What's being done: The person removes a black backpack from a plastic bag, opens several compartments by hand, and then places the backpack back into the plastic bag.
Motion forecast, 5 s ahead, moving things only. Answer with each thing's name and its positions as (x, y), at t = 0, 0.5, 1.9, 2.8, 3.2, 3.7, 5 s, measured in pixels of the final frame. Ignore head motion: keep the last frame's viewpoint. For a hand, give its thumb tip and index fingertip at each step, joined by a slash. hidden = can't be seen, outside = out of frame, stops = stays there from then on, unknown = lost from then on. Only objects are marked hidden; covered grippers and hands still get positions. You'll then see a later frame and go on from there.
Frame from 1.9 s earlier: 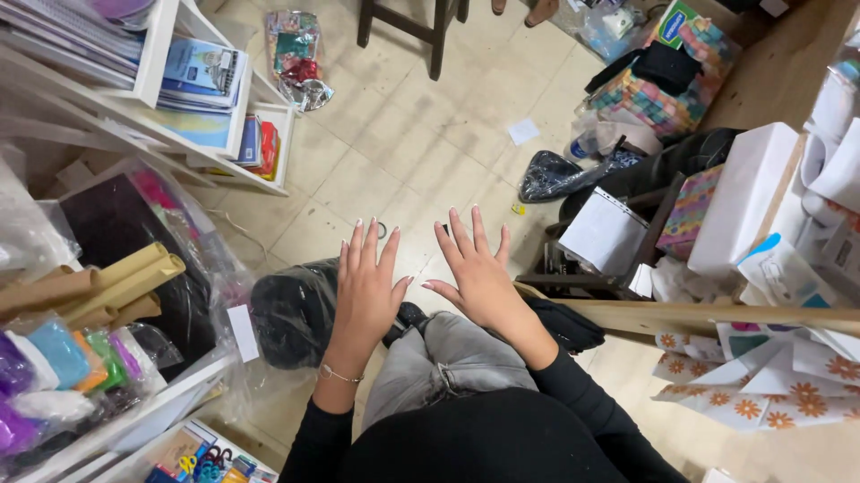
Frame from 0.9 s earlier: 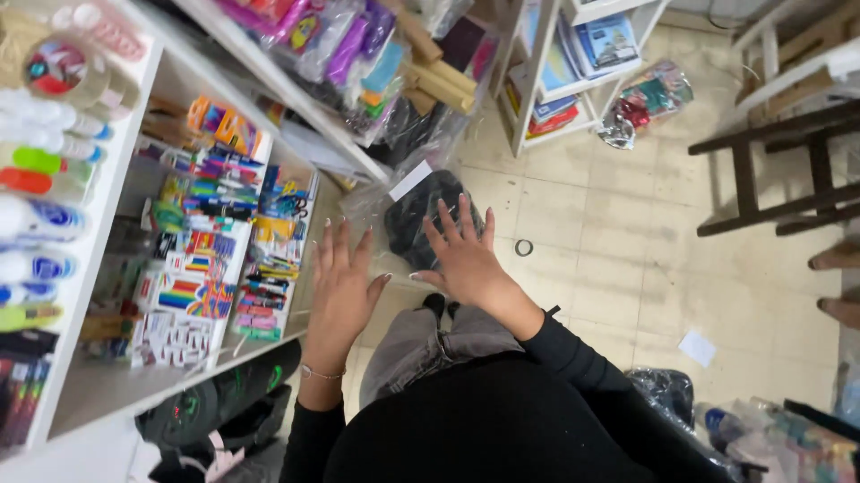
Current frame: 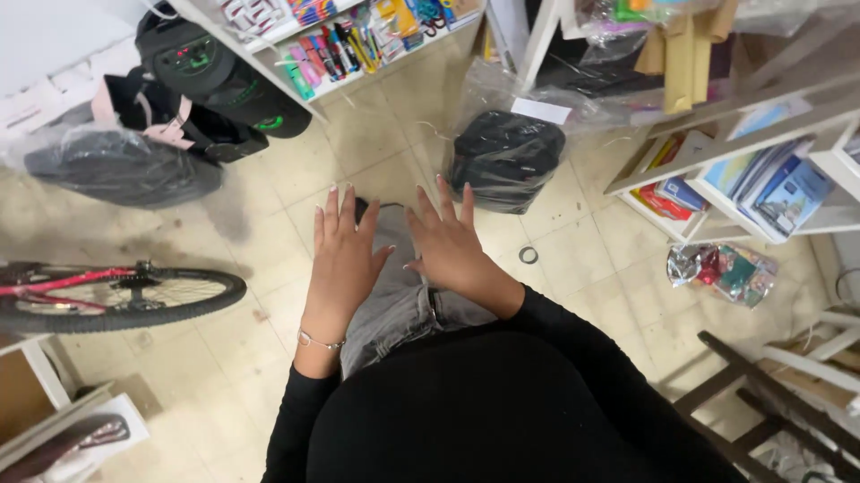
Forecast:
black backpack: (121, 166) (121, 166) (121, 166) (126, 171) (134, 200) (134, 194) (26, 276)
clear plastic bag: (114, 161) (114, 161) (114, 161) (117, 171) (126, 198) (125, 195) (2, 280)
left hand: (393, 250)/(376, 202) (307, 267)/(266, 228) outside (81, 191)/(52, 175) (89, 211)/(68, 202) (99, 231)/(81, 230) outside
right hand: (409, 268)/(408, 211) (316, 268)/(289, 207) (6, 261)/outside (110, 165)/(109, 145) (116, 191)/(113, 180) (121, 194)/(116, 184) outside

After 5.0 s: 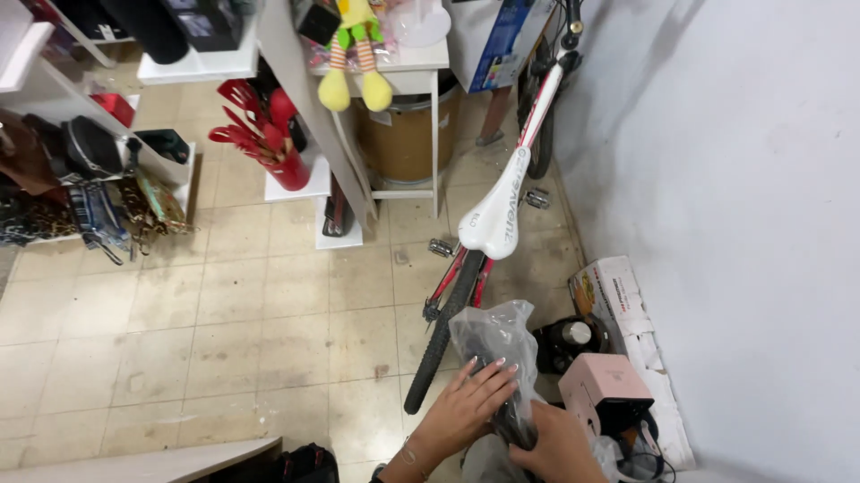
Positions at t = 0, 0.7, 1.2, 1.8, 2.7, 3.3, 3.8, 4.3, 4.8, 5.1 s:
black backpack: (494, 373) outside (18, 406) outside outside outside outside outside outside outside
clear plastic bag: (497, 360) outside (9, 395) outside outside outside outside outside outside outside
left hand: (502, 422)/(516, 381) outside (30, 409)/(46, 396) outside outside outside outside outside outside outside
right hand: (511, 444)/(528, 434) outside (157, 388)/(122, 354) outside outside outside outside outside outside outside

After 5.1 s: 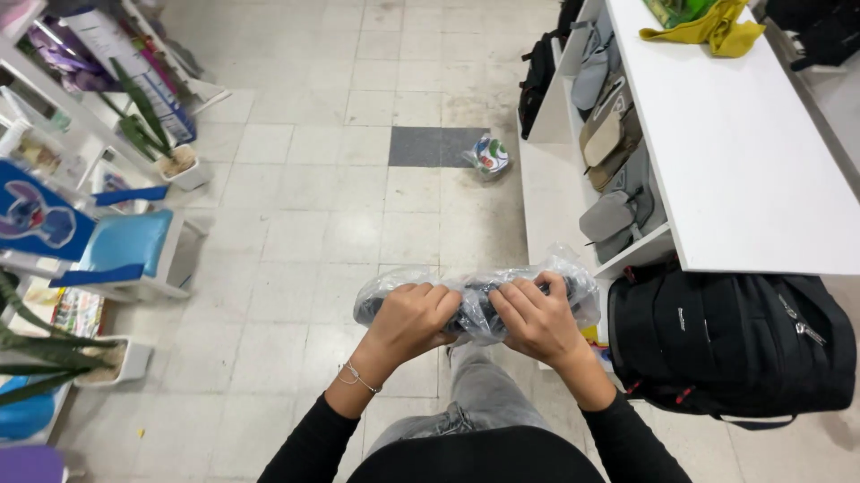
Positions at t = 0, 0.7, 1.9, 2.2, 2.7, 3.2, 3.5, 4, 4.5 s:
black backpack: (473, 305) (578, 15) (739, 95) (737, 103) (734, 102) (736, 115) (734, 127) (729, 141) (736, 119)
clear plastic bag: (473, 299) outside (742, 90) (740, 102) (737, 98) (736, 109) (732, 124) (728, 131) (734, 116)
left hand: (455, 326)/(456, 298) outside/(587, 10) (620, 113)/(623, 121) (607, 116)/(615, 126) (614, 97)/(636, 84) (623, 99)/(609, 113) (616, 124)/(599, 132) (651, 110)/(628, 120) (632, 126)/(614, 134)
right hand: (511, 306)/(490, 295) (614, 25)/(608, 44) (645, 120)/(640, 125) (633, 139)/(640, 128) (611, 161)/(644, 135) (594, 149)/(666, 119) (612, 143)/(626, 136) (616, 139)/(617, 139) (670, 188)/(674, 182)

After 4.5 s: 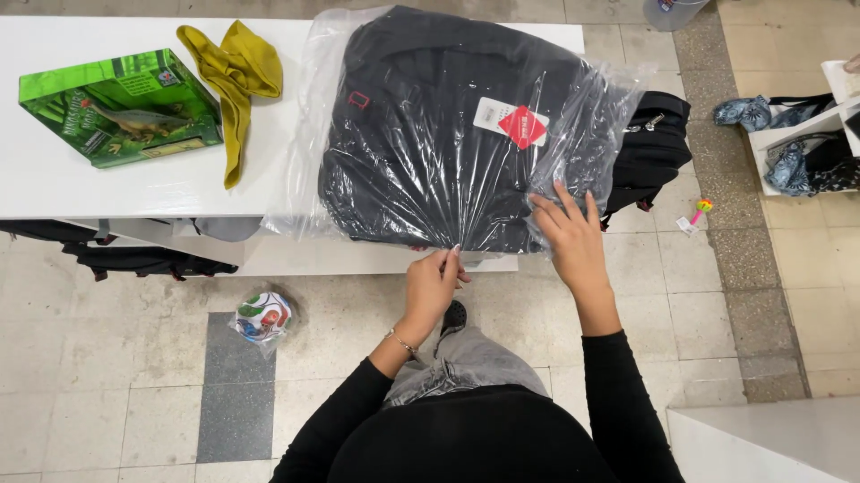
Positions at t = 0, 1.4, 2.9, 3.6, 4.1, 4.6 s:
black backpack: (464, 134) (448, 123) (477, 120) stops
clear plastic bag: (457, 134) (444, 125) (476, 127) (473, 131) (481, 138) (487, 133)
left hand: (457, 253)/(463, 274) (462, 282)/(469, 258) (484, 257)/(483, 251) (494, 255)/(491, 255) (505, 226)/(499, 228) (503, 173)/(495, 179)
right hand: (543, 222)/(536, 217) (502, 291)/(478, 223) (475, 281)/(484, 285) (494, 268)/(496, 281) (503, 273)/(503, 288) (503, 284)/(523, 291)

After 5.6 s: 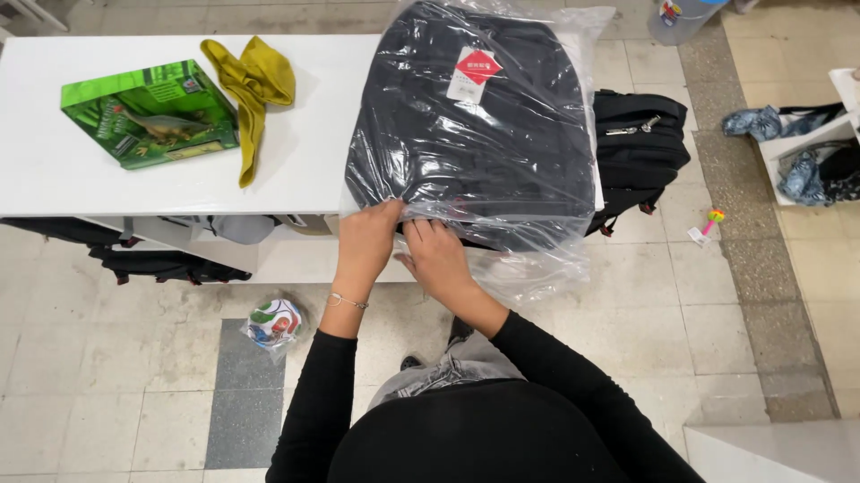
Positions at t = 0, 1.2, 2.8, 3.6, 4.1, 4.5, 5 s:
black backpack: (473, 127) (472, 130) (472, 203) (420, 171) (431, 166) (432, 162) (437, 155)
clear plastic bag: (473, 141) (471, 130) (483, 200) (415, 168) (419, 164) (424, 160) (433, 160)
left hand: (394, 213)/(400, 215) (357, 225)/(363, 196) (321, 208)/(319, 220) (277, 242)/(292, 248) (315, 245)/(327, 254) (327, 257)/(331, 279) (449, 283)/(438, 293)
right hand: (401, 258)/(405, 222) (453, 231)/(438, 204) (594, 129)/(630, 105) (452, 159)/(471, 87) (435, 199)/(449, 151) (428, 289)/(417, 242) (532, 223)/(507, 184)

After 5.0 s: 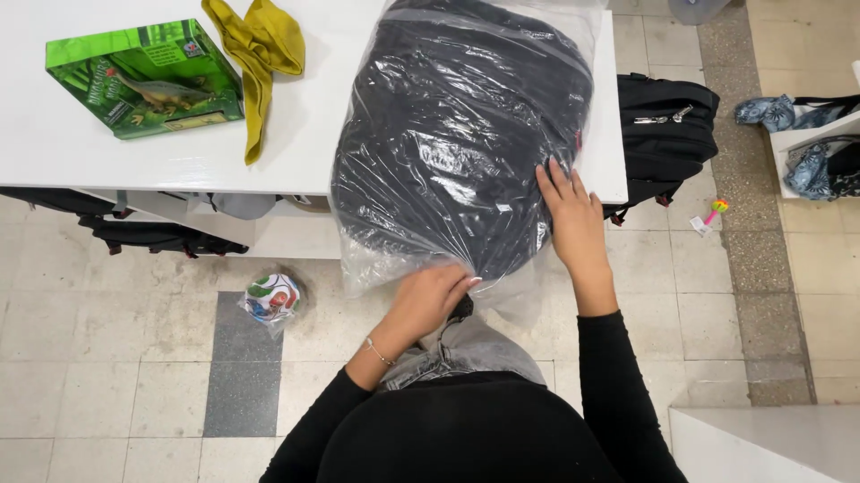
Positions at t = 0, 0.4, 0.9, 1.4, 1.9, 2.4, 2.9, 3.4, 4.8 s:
clear plastic bag: (460, 145) (460, 142) (457, 139) (460, 144) (465, 143) (459, 148) (456, 153) (453, 142) (448, 166)
left hand: (473, 278)/(460, 287) (336, 222)/(315, 221) (397, 299)/(396, 314) (378, 230)/(363, 233) (384, 248)/(379, 265) (426, 286)/(415, 300) (431, 257)/(418, 249) (510, 223)/(528, 198) (529, 247)/(503, 207)
right hand: (558, 215)/(535, 173) (431, 294)/(417, 232) (429, 226)/(424, 194) (431, 253)/(398, 236) (419, 243)/(392, 223) (431, 233)/(429, 238) (488, 244)/(507, 198) (558, 202)/(563, 219) (545, 219)/(546, 242)

